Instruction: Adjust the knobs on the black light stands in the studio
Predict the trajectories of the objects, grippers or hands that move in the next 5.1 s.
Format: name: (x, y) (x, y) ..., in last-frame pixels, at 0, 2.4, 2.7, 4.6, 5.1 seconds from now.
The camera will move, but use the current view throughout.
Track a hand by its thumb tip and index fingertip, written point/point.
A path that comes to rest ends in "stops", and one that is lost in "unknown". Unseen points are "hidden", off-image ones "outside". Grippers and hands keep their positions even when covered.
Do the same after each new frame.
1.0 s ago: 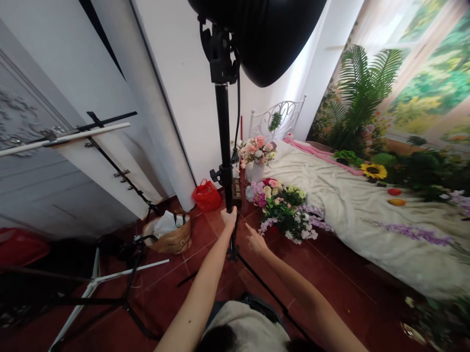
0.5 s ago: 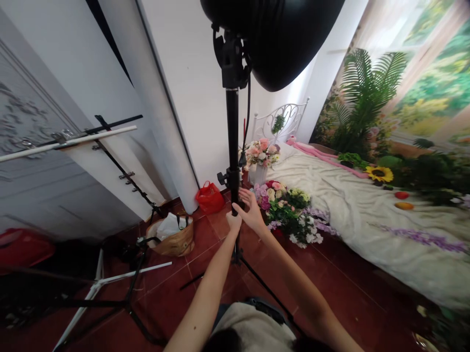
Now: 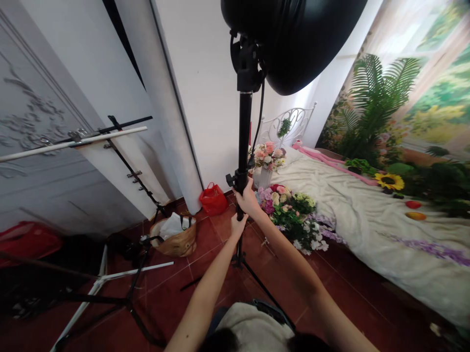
black light stand with dome reflector lamp: (244, 137) (243, 186) (243, 186) (242, 185) (234, 179)
right hand: (234, 190)/(242, 177) (242, 226)/(244, 215) (250, 217)/(247, 217) (249, 235)/(248, 238) outside

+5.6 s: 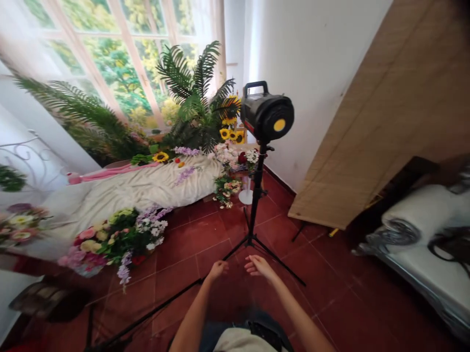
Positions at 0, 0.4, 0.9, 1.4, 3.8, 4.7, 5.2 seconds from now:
black light stand with ZHEYU LED light: (260, 166) (260, 166) (262, 160) (262, 160) (262, 158) (268, 121) (265, 123)
left hand: (231, 260)/(228, 265) (255, 203)/(252, 201) (267, 176)/(264, 177) (266, 176)/(263, 178) (257, 177)/(259, 180) (263, 176)/(261, 182) unknown
right hand: (250, 255)/(247, 260) (267, 238)/(262, 244) (270, 193)/(266, 194) (264, 186)/(263, 187) (251, 174)/(256, 170) (254, 140)/(259, 138) (254, 144)/(259, 142)

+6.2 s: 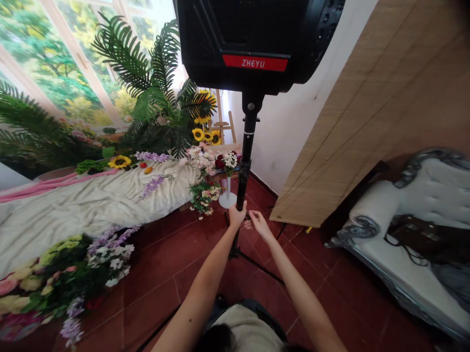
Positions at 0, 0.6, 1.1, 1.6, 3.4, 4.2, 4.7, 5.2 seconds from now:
black light stand with ZHEYU LED light: (248, 145) (247, 145) (248, 145) (248, 146) outside hidden hidden hidden
right hand: (249, 214)/(249, 213) (251, 215)/(252, 222) (253, 216)/(254, 219) (251, 215)/(257, 220) outside unknown

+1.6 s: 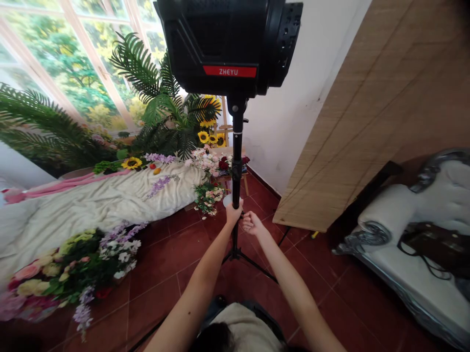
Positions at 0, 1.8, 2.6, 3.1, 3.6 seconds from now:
black light stand with ZHEYU LED light: (237, 146) outside hidden hidden hidden
right hand: (244, 213)/(250, 217) outside outside outside outside

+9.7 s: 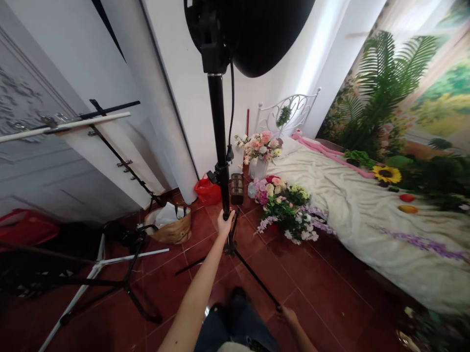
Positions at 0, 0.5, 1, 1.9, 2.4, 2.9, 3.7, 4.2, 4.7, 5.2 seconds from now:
black light stand with dome reflector lamp: (218, 122) (225, 138) (225, 138) hidden hidden hidden hidden hidden hidden hidden
left hand: (234, 213)/(232, 211) (249, 330)/(246, 334) outside unknown

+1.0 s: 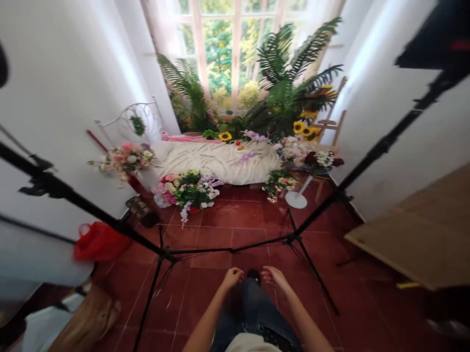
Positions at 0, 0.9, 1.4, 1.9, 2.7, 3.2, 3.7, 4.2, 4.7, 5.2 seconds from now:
black light stand with ZHEYU LED light: (408, 120) (408, 120) (407, 119) (407, 117) (404, 119) (398, 120) (410, 120) (425, 107) (387, 153) (386, 155)
left hand: (244, 271)/(243, 275) (357, 187)/(351, 183) (369, 176)/(361, 180) (360, 175)/(357, 180) (358, 176)/(355, 181) (359, 176)/(356, 180) (359, 177)/(356, 181) (366, 182)/(358, 183) (355, 185)/(352, 183) (357, 185)/(354, 184)
right hand: (266, 267)/(264, 269) (361, 206)/(355, 206) (366, 192)/(366, 193) (363, 191)/(361, 192) (365, 190)/(355, 194) (390, 181)/(387, 179) (378, 153)/(382, 148) (388, 146)/(390, 139) (358, 179)/(358, 171) (355, 182)/(355, 175)

